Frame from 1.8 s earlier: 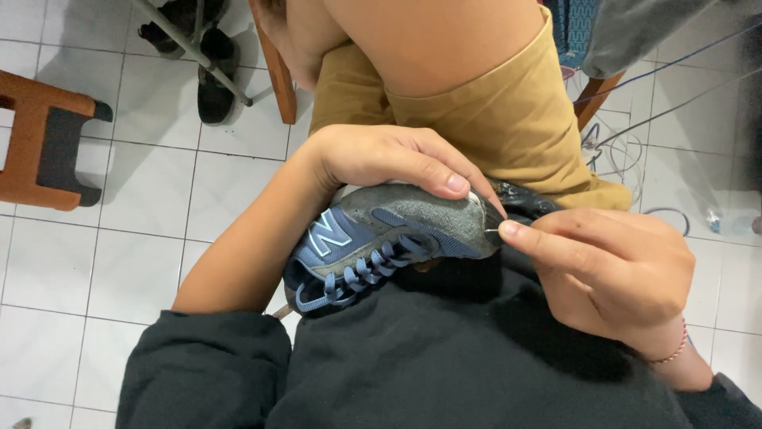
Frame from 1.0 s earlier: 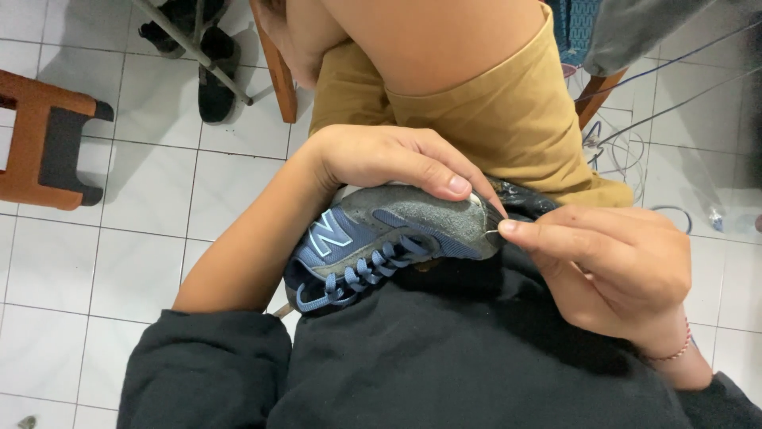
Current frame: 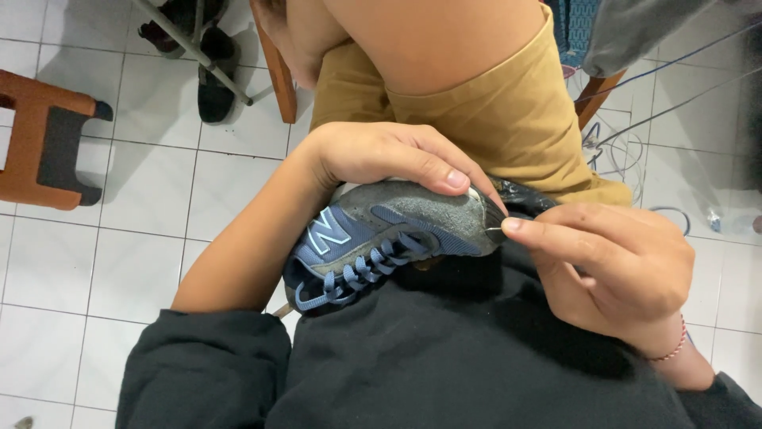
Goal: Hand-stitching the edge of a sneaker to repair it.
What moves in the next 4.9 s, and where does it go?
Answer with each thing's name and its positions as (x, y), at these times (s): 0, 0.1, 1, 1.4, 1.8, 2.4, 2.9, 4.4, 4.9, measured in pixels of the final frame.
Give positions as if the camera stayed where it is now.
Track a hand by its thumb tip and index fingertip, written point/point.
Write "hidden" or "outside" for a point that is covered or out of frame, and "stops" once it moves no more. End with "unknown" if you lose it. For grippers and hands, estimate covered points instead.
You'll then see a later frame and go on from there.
curved metal needle: (494, 229) (493, 228) (490, 236) (492, 234) (492, 241) (491, 246) (491, 235) stops
right hand: (540, 214)/(515, 228) (542, 214)/(512, 227) (527, 224)/(506, 238) (545, 215)/(510, 234) (537, 220)/(510, 240) (536, 228)/(510, 244) (536, 214)/(509, 236) (534, 221)/(508, 239) (535, 221)/(512, 239)

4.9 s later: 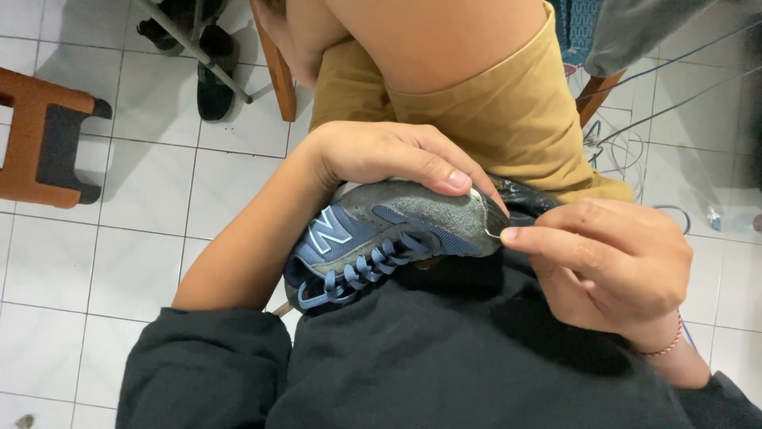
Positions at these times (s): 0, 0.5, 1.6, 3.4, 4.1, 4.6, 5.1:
blue and gray sneaker: (389, 234) (389, 233) (388, 234) (371, 240) (318, 279) (382, 375) (490, 215)
curved metal needle: (493, 236) (494, 233) (489, 236) hidden hidden hidden (606, 242)
left hand: (464, 191)/(499, 212) (463, 187)/(501, 208) (464, 190)/(499, 211) (379, 199)/(474, 112) (163, 295)/(342, 21) unknown

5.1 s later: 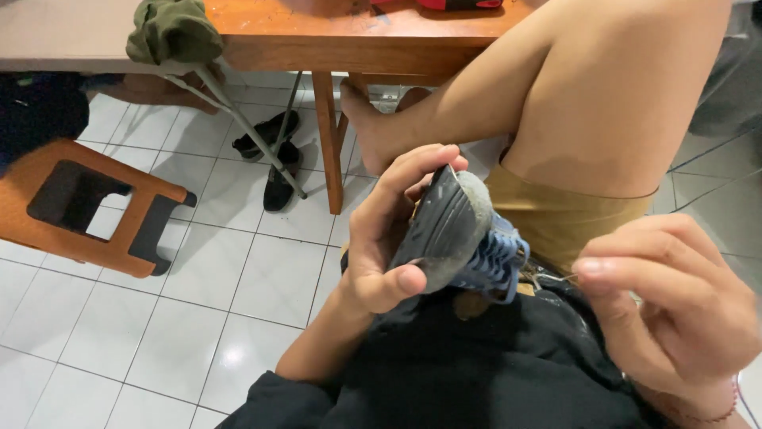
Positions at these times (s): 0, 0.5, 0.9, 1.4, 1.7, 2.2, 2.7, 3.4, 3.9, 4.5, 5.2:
curved metal needle: (555, 278) (520, 263) (482, 226) (487, 251) (489, 241) (485, 246) (488, 244) (487, 251) (492, 251) (489, 258) (494, 245)
left hand: (415, 280)/(448, 158) (428, 266)/(447, 167) (423, 256)/(439, 171) (426, 260)/(446, 176) (428, 266)/(451, 183) (430, 267)/(452, 184) (433, 270)/(456, 186) (434, 272)/(456, 187) stops
right hand: (595, 270)/(588, 263) (561, 248)/(539, 248) (517, 217)/(503, 212) (515, 251)/(510, 247) (516, 244)/(516, 236) (511, 248)/(510, 237) (513, 247)/(512, 236) (512, 252)/(510, 242) (517, 251)/(518, 242) (512, 258)/(511, 247) (516, 250)/(517, 242)

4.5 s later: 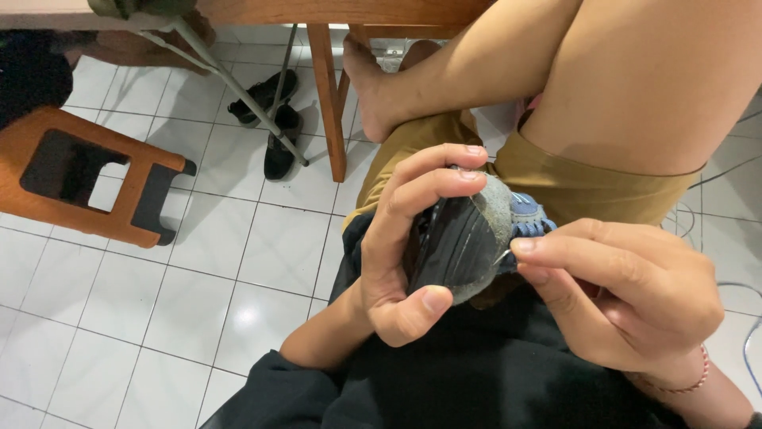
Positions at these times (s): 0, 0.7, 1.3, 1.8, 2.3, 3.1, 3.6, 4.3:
curved metal needle: (504, 255) (511, 241) (510, 244) (512, 243) (506, 253) (506, 248) (503, 256) (492, 275)
right hand: (532, 256)/(531, 243) (536, 246)/(538, 237) (536, 246)/(539, 237) (537, 248)/(542, 237) (534, 254)/(536, 246) (535, 250)/(533, 240) (530, 256)/(533, 249) (529, 267)/(521, 265)

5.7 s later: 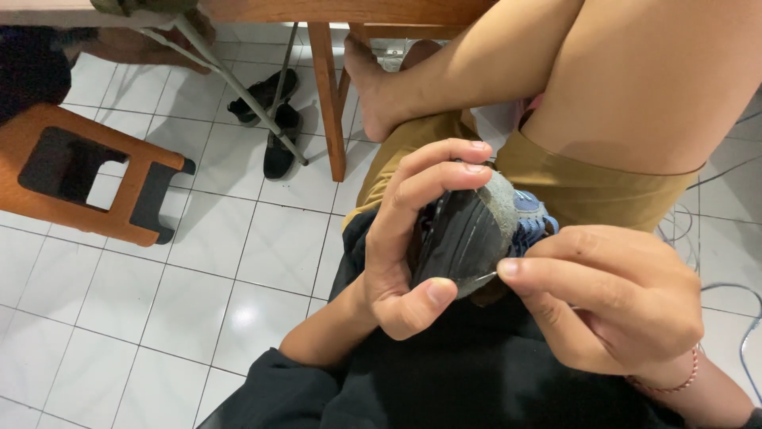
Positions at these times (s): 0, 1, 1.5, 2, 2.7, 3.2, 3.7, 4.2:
curved metal needle: (487, 276) (500, 279) (505, 274) (500, 279) (498, 276) (496, 277) (499, 274) (507, 281)
right hand: (527, 265)/(517, 267) (538, 258)/(524, 271) (536, 255)/(529, 263) (531, 262)/(527, 265) (529, 257)/(520, 259) (533, 256)/(520, 264) (532, 254)/(522, 259) (545, 258)/(535, 263)

